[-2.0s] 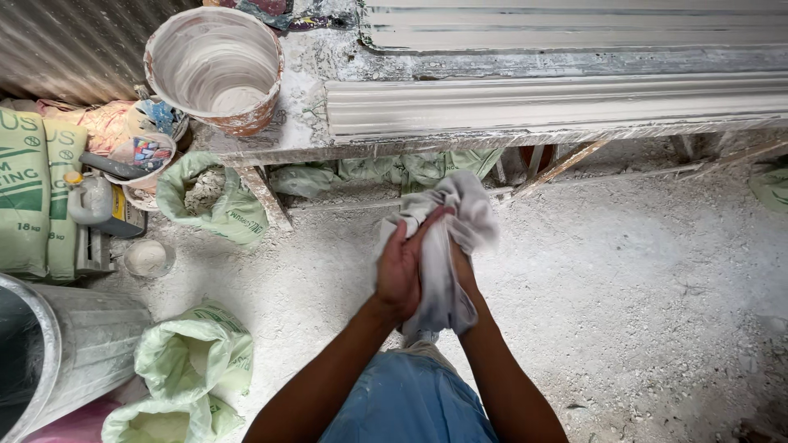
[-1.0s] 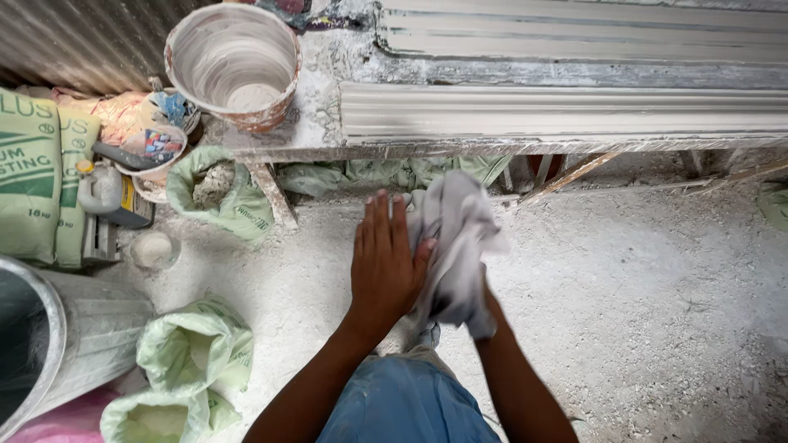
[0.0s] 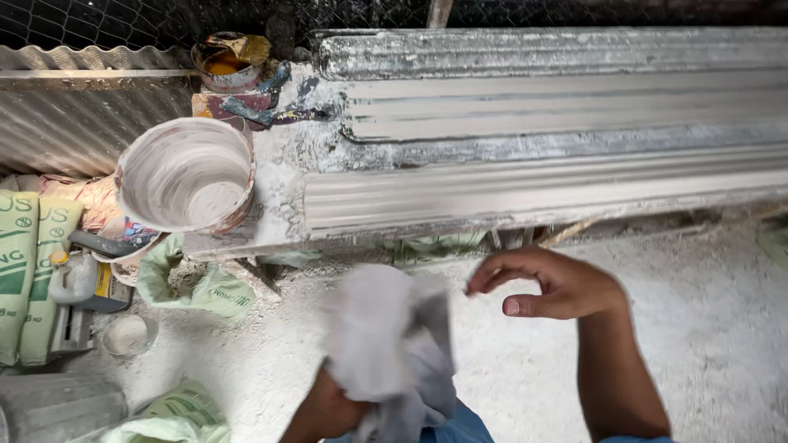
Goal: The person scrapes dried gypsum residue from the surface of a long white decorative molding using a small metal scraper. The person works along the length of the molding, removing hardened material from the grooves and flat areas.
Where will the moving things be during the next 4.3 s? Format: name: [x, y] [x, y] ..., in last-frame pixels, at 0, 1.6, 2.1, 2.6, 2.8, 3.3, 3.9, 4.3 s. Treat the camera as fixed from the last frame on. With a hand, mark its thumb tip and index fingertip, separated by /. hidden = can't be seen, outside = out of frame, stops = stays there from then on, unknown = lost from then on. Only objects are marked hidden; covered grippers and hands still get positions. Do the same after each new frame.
white cloth rag: [388, 351] hidden outside stops
plaster-coated orange bucket: [187, 176] [187, 176] [187, 176] [187, 176] [330, 199] [281, 260] [204, 270] [209, 264]
small rectangular plastic tub: hidden [293, 104] [293, 104] [293, 104] [293, 104] [293, 104] [276, 141] [195, 160]
right hand: [501, 312]/[467, 285] [523, 132]/[515, 123] [486, 127]/[476, 131] [443, 136]/[434, 138] [426, 145]/[420, 146] [382, 149]/[380, 148] [313, 167]/[317, 164] [286, 173]/[289, 169]

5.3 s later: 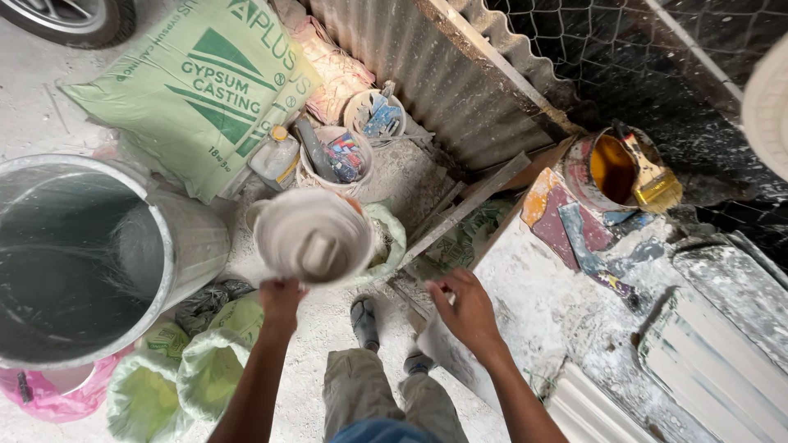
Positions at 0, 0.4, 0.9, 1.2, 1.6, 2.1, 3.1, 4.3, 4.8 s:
plaster-coated orange bucket: [313, 236] [338, 140] [374, 144] [378, 148] [359, 185] stops
small rectangular plastic tub: [319, 255] [342, 134] [378, 144] [391, 168] hidden hidden hidden hidden hidden
small metal scraper: [617, 287] [617, 287] [617, 287] [617, 287] [617, 287] [617, 287] [493, 379] [410, 409] outside
left hand: [300, 277]/[301, 280] [334, 179]/[326, 180] [359, 174]/[346, 173] [380, 200]/[365, 193] [439, 232]/[431, 211] [496, 372]/[494, 343] [470, 384]/[472, 354] [379, 411]/[381, 385] outside/[527, 412]
right hand: [430, 289]/[432, 285] [458, 306]/[464, 290] [497, 379]/[498, 374] [550, 421]/[557, 409] outside outside outside outside outside/[608, 433]

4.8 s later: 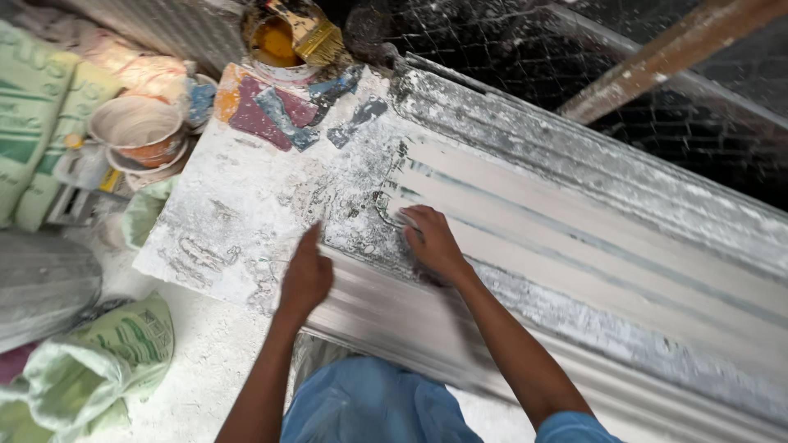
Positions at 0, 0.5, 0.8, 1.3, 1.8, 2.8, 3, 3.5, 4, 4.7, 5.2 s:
small metal scraper: [319, 229] [355, 226] [357, 217] [357, 215] [358, 210] [369, 196] [370, 194] [367, 201] [368, 194] [368, 192] [377, 175]
left hand: [321, 257]/[312, 224] [355, 262]/[357, 225] [353, 258]/[361, 222] [346, 248]/[366, 220] [347, 245]/[369, 217] [348, 233]/[372, 209] [349, 234]/[373, 209] [357, 228]/[374, 204] [354, 228]/[373, 200] [356, 218]/[375, 194] [364, 206]/[380, 187]
right hand: [404, 229]/[401, 209] [385, 194]/[383, 189] [400, 217]/[397, 212] [402, 223]/[402, 216] [403, 223]/[404, 216] [403, 225]/[405, 219] [405, 224]/[407, 218] [405, 222]/[408, 216] [401, 226]/[404, 220] stops

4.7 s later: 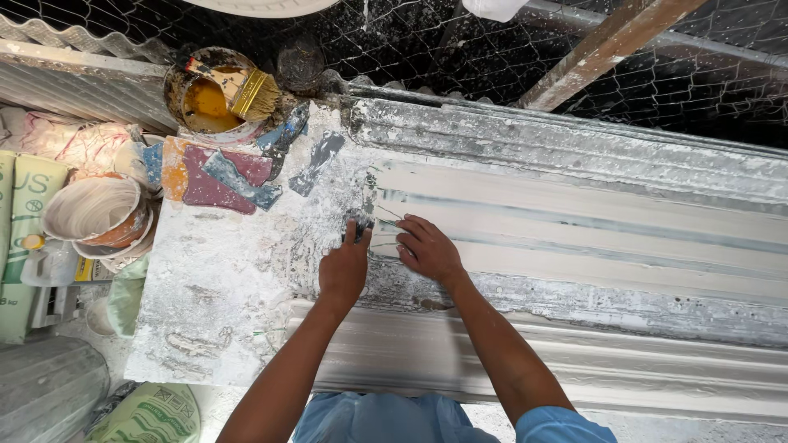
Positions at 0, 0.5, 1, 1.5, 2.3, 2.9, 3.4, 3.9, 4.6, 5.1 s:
small metal scraper: [358, 226] [363, 206] [363, 212] [366, 206] [368, 192] [364, 187] [363, 174] [366, 175] [356, 183] [357, 186]
left hand: [355, 252]/[367, 222] [359, 237]/[370, 214] [360, 237]/[371, 214] [361, 237]/[374, 208] [369, 221]/[376, 197] [369, 214]/[374, 192] [363, 205]/[369, 192] [359, 203]/[370, 186] [354, 213]/[367, 194] [351, 222]/[362, 197]
right hand: [400, 246]/[401, 239] [401, 247]/[401, 241] [367, 185]/[375, 176] [403, 191]/[405, 194] [401, 200]/[401, 205] [399, 203]/[399, 210] [393, 207]/[392, 211] [394, 207]/[394, 211] [393, 202]/[392, 208] [394, 198]/[390, 203]

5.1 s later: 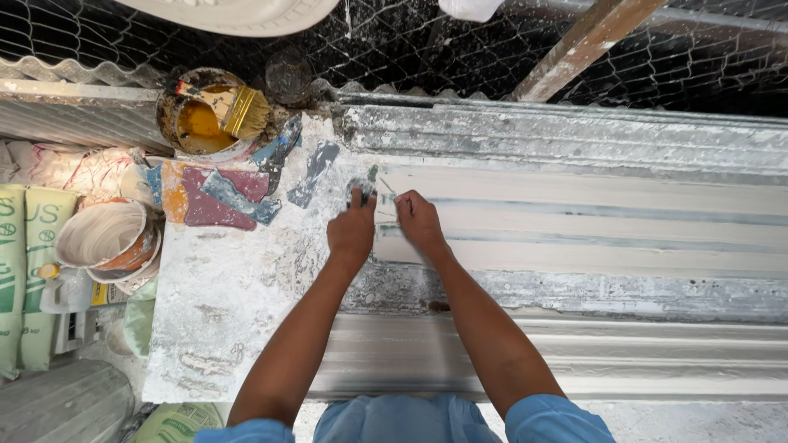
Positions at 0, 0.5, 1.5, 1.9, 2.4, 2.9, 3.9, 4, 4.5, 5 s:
small metal scraper: [361, 192] [355, 202] [368, 270] [378, 266] [360, 263] [388, 258] [418, 258] [399, 255] [407, 256] [436, 255]
left hand: [358, 228]/[367, 203] [351, 233]/[364, 208] [339, 293]/[378, 275] [339, 281]/[387, 271] [335, 269]/[375, 271] [347, 266]/[387, 270] [383, 264]/[415, 268] [375, 261]/[409, 269] [382, 262]/[417, 267] [398, 265]/[428, 267]
right hand: [398, 200]/[395, 206] [393, 202]/[391, 205] [513, 267]/[531, 247] [513, 266]/[532, 246] [512, 270]/[532, 248] [513, 269]/[533, 249] [509, 269]/[529, 248] stops

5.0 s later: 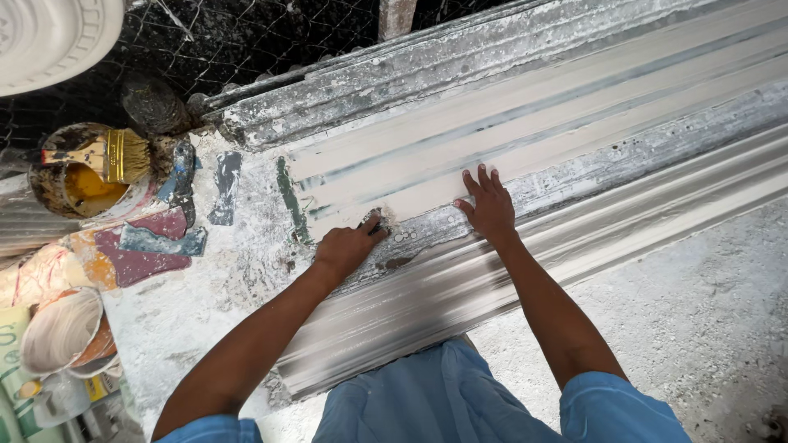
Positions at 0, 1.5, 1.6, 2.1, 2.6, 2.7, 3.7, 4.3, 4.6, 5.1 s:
small metal scraper: [374, 225] [364, 230] [383, 222] [394, 216] [374, 226] [388, 218] [426, 204] [416, 213] [445, 197] [414, 208]
left hand: [342, 252]/[372, 240] [352, 242]/[389, 231] [354, 243]/[388, 229] [363, 242]/[397, 227] [367, 236]/[396, 226] [381, 234]/[407, 224] [395, 230]/[423, 217] [407, 225]/[439, 211] [426, 215]/[452, 205] [407, 221]/[437, 209]
right hand: [454, 203]/[465, 173] [463, 198]/[467, 171] [462, 199]/[466, 172] [467, 198]/[466, 174] [469, 199]/[467, 175] [469, 199]/[468, 174] [475, 200]/[470, 173] [497, 193]/[494, 164] [530, 175]/[531, 147] [527, 168]/[528, 145]

